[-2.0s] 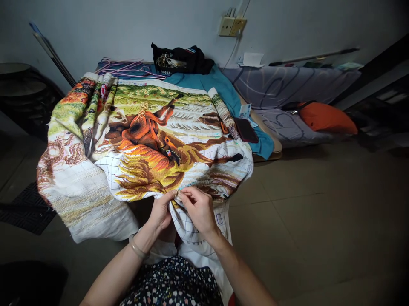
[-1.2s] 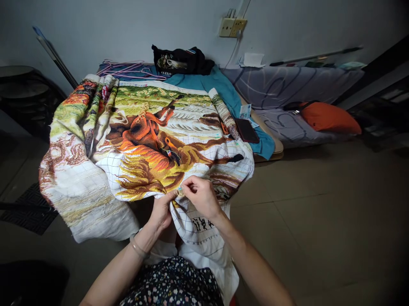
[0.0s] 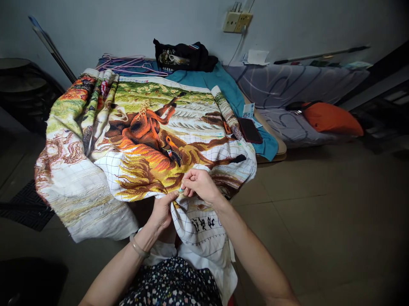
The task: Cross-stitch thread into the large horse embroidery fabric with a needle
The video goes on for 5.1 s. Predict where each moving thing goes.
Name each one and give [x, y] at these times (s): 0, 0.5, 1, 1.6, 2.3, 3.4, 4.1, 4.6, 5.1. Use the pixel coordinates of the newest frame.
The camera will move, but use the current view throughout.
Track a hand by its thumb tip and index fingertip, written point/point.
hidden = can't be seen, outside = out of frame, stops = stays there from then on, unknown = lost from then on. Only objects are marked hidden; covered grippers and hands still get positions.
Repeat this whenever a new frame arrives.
needle with yellow thread: [182, 184] [180, 185] [174, 192] [195, 194] [182, 194] [181, 194] [180, 193] [179, 192] [177, 189]
right hand: [181, 182]/[184, 182] [180, 185]/[181, 187] [181, 201]/[174, 198] [196, 185]/[196, 190] [187, 194]/[182, 196] [187, 195]/[180, 194] [186, 193]/[179, 194] [184, 193]/[179, 191] [181, 185]/[178, 190]

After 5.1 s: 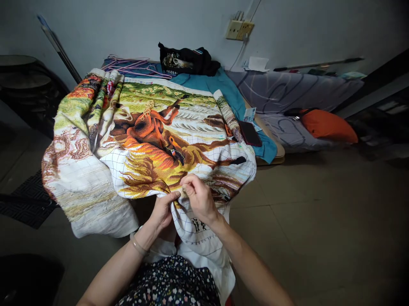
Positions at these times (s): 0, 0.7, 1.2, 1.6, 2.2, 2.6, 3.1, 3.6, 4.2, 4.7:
needle with yellow thread: [181, 186] [195, 193] [185, 192] [176, 206] [185, 192] [184, 192] [182, 194] [180, 194] [187, 179] [196, 175]
right hand: [185, 183]/[182, 187] [204, 194]/[198, 194] [189, 193]/[183, 194] [181, 215]/[175, 216] [189, 194]/[183, 194] [189, 194]/[182, 195] [186, 194]/[183, 197] [185, 191]/[182, 191] [189, 177]/[185, 180] [198, 177]/[197, 177]

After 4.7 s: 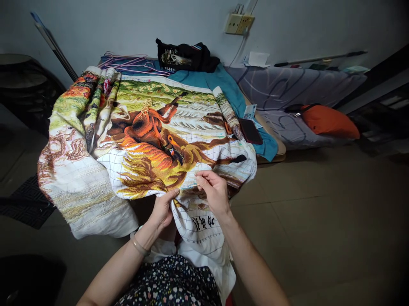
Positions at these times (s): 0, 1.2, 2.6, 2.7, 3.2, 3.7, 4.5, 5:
needle with yellow thread: [195, 175] [183, 190] [182, 190] [182, 190] [182, 190] [179, 189] [191, 188] [183, 192]
right hand: [197, 177]/[196, 176] [188, 190]/[182, 192] [187, 189]/[182, 192] [187, 189]/[182, 192] [186, 189]/[182, 192] [183, 192]/[178, 191] [198, 190]/[192, 187] [189, 192]/[183, 192]

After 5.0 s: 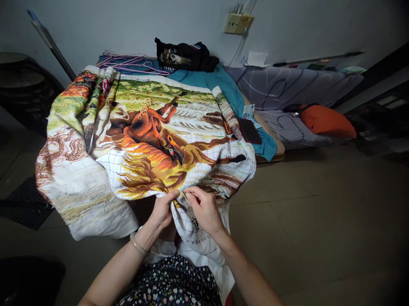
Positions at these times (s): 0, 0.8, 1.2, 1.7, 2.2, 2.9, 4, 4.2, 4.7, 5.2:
needle with yellow thread: [183, 192] [183, 192] [182, 192] [182, 193] [183, 185] [188, 172] [184, 191] stops
right hand: [189, 192]/[183, 192] [186, 193]/[181, 194] [184, 192]/[181, 197] [186, 192]/[182, 196] [185, 188]/[179, 182] [190, 174]/[187, 174] [188, 191]/[182, 193] [188, 190]/[182, 194] [188, 189]/[181, 190] [187, 189]/[181, 190]

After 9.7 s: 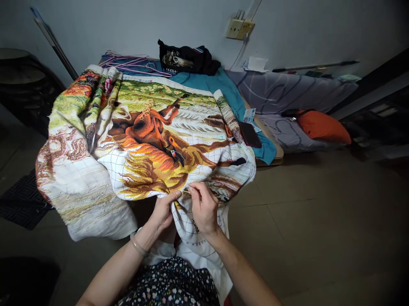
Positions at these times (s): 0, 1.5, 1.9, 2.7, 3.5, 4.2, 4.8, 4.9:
needle with yellow thread: [189, 188] [183, 193] [183, 194] [183, 193] [184, 177] [194, 178] [188, 185] [186, 191]
right hand: [195, 190]/[188, 187] [186, 195]/[181, 195] [187, 195]/[183, 194] [187, 193]/[182, 194] [187, 178]/[184, 177] [195, 178]/[195, 178] [191, 186]/[188, 187] [190, 190]/[184, 192]

